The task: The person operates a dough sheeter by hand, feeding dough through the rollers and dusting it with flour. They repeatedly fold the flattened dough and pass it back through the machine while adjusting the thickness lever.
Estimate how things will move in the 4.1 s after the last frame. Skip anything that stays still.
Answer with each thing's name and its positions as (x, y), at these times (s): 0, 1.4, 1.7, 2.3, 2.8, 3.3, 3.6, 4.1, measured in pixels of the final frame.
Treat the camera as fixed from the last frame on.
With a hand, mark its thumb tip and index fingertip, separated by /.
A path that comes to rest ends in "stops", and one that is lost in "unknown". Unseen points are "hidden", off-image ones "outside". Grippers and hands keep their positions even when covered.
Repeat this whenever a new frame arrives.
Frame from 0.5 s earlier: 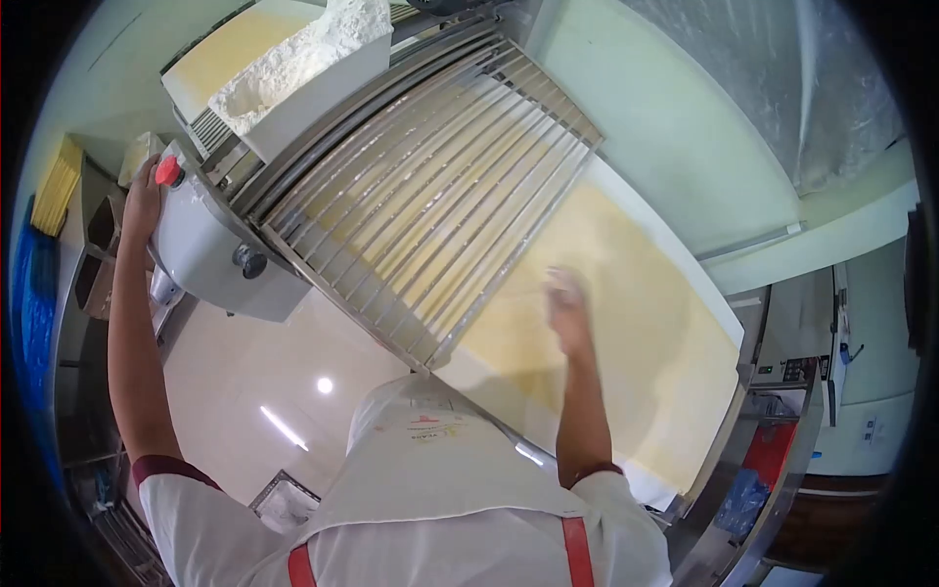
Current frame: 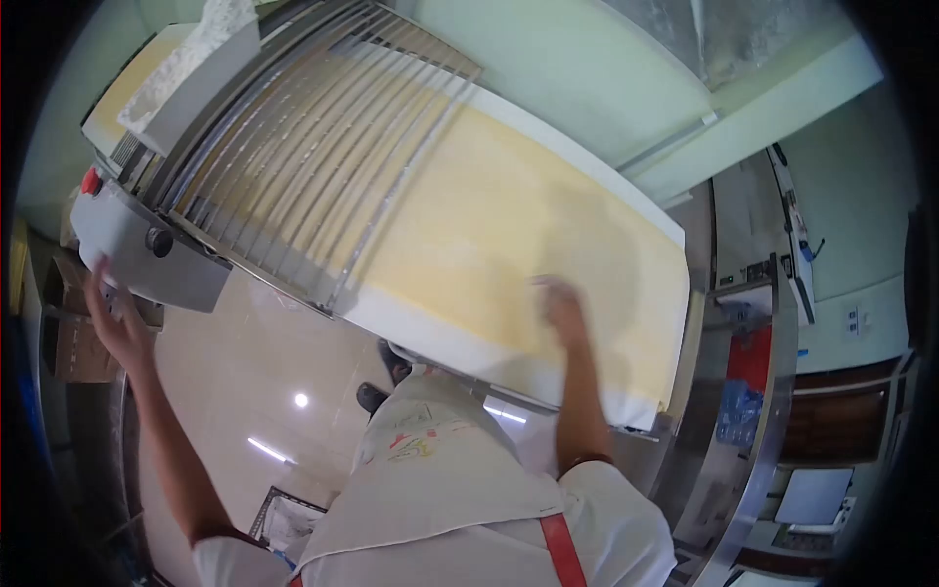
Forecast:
pale yellow dough sheet: (491, 235) (494, 228) (498, 211) (507, 223) (501, 229) (497, 230) (506, 225) (489, 226)
left hand: (123, 283)/(110, 260) (459, 292)/(459, 290) (468, 278)/(459, 281) (494, 284)/(483, 287) (489, 297)/(481, 299) (432, 279)/(430, 278) (483, 290)/(475, 291) (478, 296)/(475, 298)
right hand: (551, 292)/(542, 286) (558, 155)/(554, 152) (567, 150)/(551, 141) (589, 164)/(569, 151) (579, 176)/(562, 166) (559, 153)/(548, 146) (581, 160)/(565, 149) (570, 166)/(556, 155)

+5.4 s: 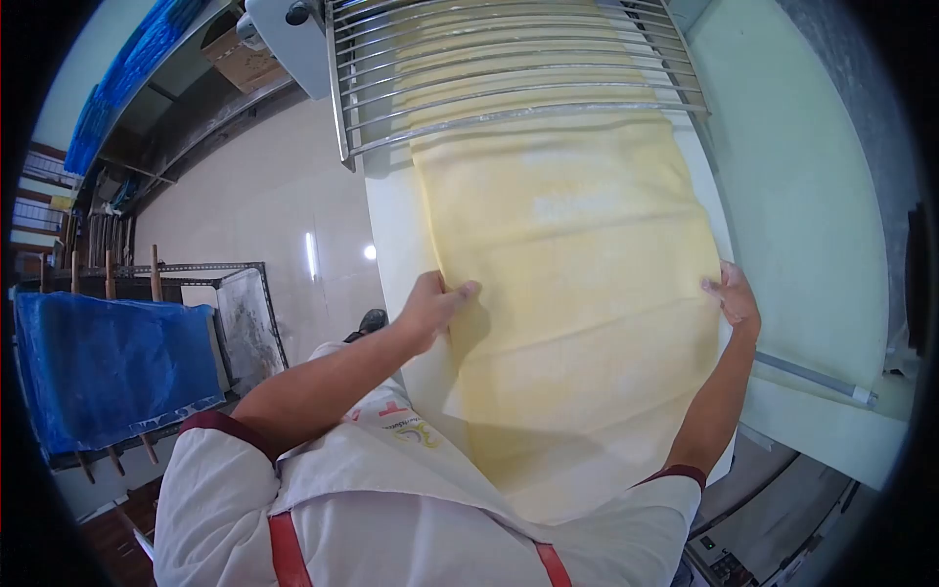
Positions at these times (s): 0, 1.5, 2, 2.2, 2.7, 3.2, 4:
pale yellow dough sheet: (565, 235) (550, 181) (547, 162) (536, 125) (517, 74) (465, 24) outside
left hand: (472, 279)/(476, 284) (475, 247)/(478, 243) (456, 228)/(461, 231) (468, 195)/(468, 197) (400, 171)/(401, 171) (287, 193)/(296, 192) (248, 38)/(260, 33)
right hand: (709, 282)/(705, 263) (684, 266)/(693, 225) (679, 241)/(682, 225) (666, 201)/(666, 188) (613, 120)/(633, 98) (396, 184)/(394, 151) outside

